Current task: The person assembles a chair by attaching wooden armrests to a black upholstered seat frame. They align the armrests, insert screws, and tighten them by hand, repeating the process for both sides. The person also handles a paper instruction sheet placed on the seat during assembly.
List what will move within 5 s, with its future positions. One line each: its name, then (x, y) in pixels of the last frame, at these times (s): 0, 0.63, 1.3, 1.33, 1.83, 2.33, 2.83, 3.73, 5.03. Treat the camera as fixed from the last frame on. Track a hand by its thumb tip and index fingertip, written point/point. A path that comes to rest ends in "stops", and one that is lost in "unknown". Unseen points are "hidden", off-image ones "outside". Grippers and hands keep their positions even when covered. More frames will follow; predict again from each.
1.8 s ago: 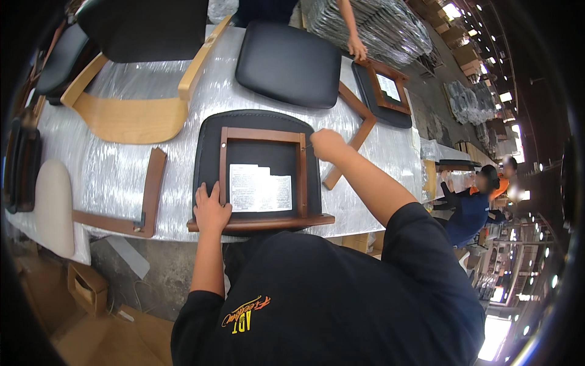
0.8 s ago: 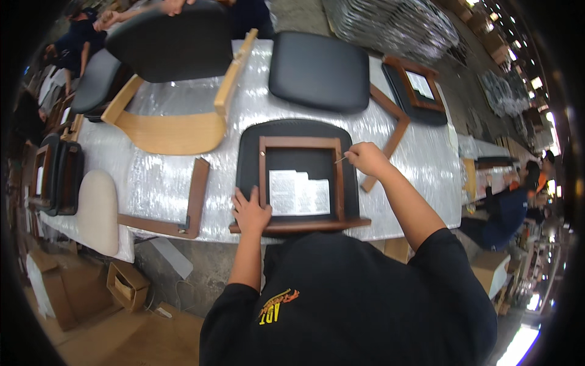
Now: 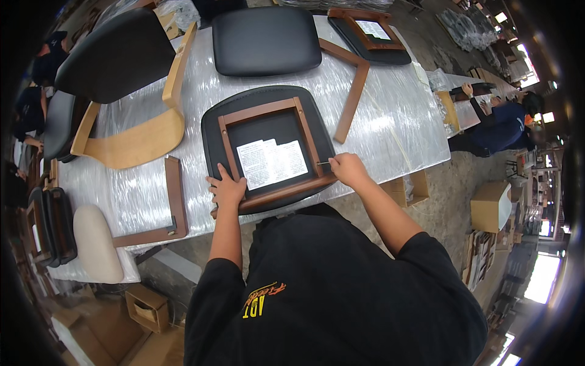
small metal hex key: (324, 163) (323, 160) (322, 165) (321, 162) (323, 152) (253, 175) (253, 181) hidden (248, 185)
right hand: (331, 161)/(336, 164) (326, 158)/(332, 162) (328, 171)/(332, 172) (330, 170)/(333, 170) (326, 156)/(332, 156) (254, 174)/(259, 171) (249, 182)/(257, 180) (243, 186)/(248, 180) (245, 192)/(253, 186)

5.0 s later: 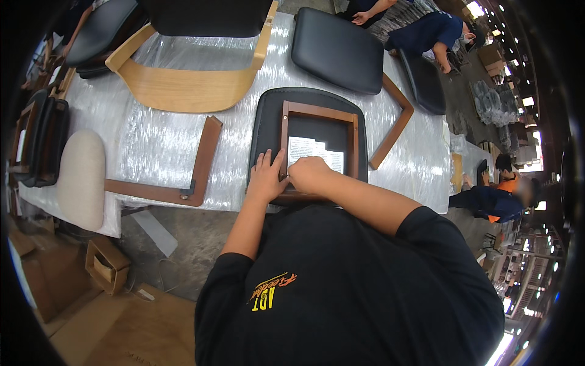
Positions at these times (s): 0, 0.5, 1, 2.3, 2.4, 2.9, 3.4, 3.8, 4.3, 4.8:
black upholstered seat with wooden frame and paper label: (313, 143) (313, 143) (313, 143) (303, 152) (304, 153) (310, 151) (319, 145) (319, 145) (319, 150) (299, 150)
L-shaped brown wooden armrest: (408, 110) (408, 110) (408, 110) (408, 110) (408, 110) (409, 111) (417, 154) (423, 160) (394, 194) (380, 199)
small metal hex key: (285, 177) (338, 180) (375, 183) (385, 200) (385, 200) (385, 200) (385, 200) (385, 200) hidden hidden
left hand: (286, 180)/(281, 150) (283, 179)/(277, 149) (273, 177)/(260, 146) (310, 94)/(299, 88) (310, 94)/(301, 88) (275, 194)/(278, 188) (390, 172)/(396, 153) (447, 181)/(450, 159) (309, 163)/(298, 152) (235, 186)/(227, 194)
right hand: (292, 182)/(299, 179) (287, 178)/(294, 181) (379, 187)/(382, 188) (308, 205)/(312, 194) (319, 196)/(320, 191) (384, 155)/(401, 153) (434, 177)/(428, 169) (419, 172)/(426, 158) (395, 193)/(395, 185) (378, 201)/(382, 191)

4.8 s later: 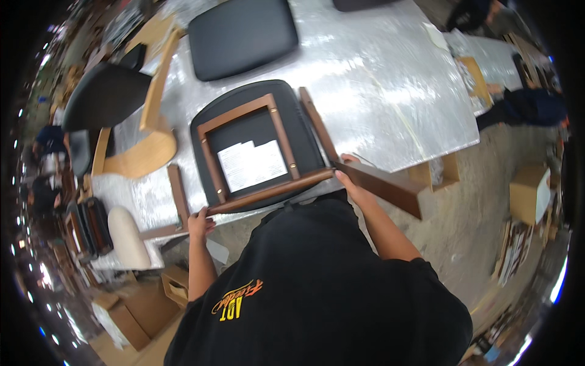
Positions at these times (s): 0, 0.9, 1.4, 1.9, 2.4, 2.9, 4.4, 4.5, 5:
L-shaped brown wooden armrest: (345, 167) (357, 155) (352, 157) (347, 160) (345, 160) (348, 159) (345, 163) stops
L-shaped brown wooden armrest: (185, 227) (202, 238) (189, 232) (196, 219) (197, 216) (196, 218) (203, 216) stops
left hand: (206, 207)/(208, 214) (191, 236)/(198, 234) (182, 233)/(181, 227) (205, 213)/(195, 208) (204, 212)/(194, 206) (205, 216)/(196, 209) (218, 216)/(210, 207) (218, 217)/(211, 209) (214, 218)/(211, 213)
right hand: (336, 173)/(342, 158) (349, 163)/(357, 148) (348, 166)/(356, 150) (341, 167)/(348, 150) (339, 167)/(347, 152) (341, 166)/(350, 150) (332, 175)/(337, 175) (331, 176)/(336, 178) (326, 172)/(329, 176)

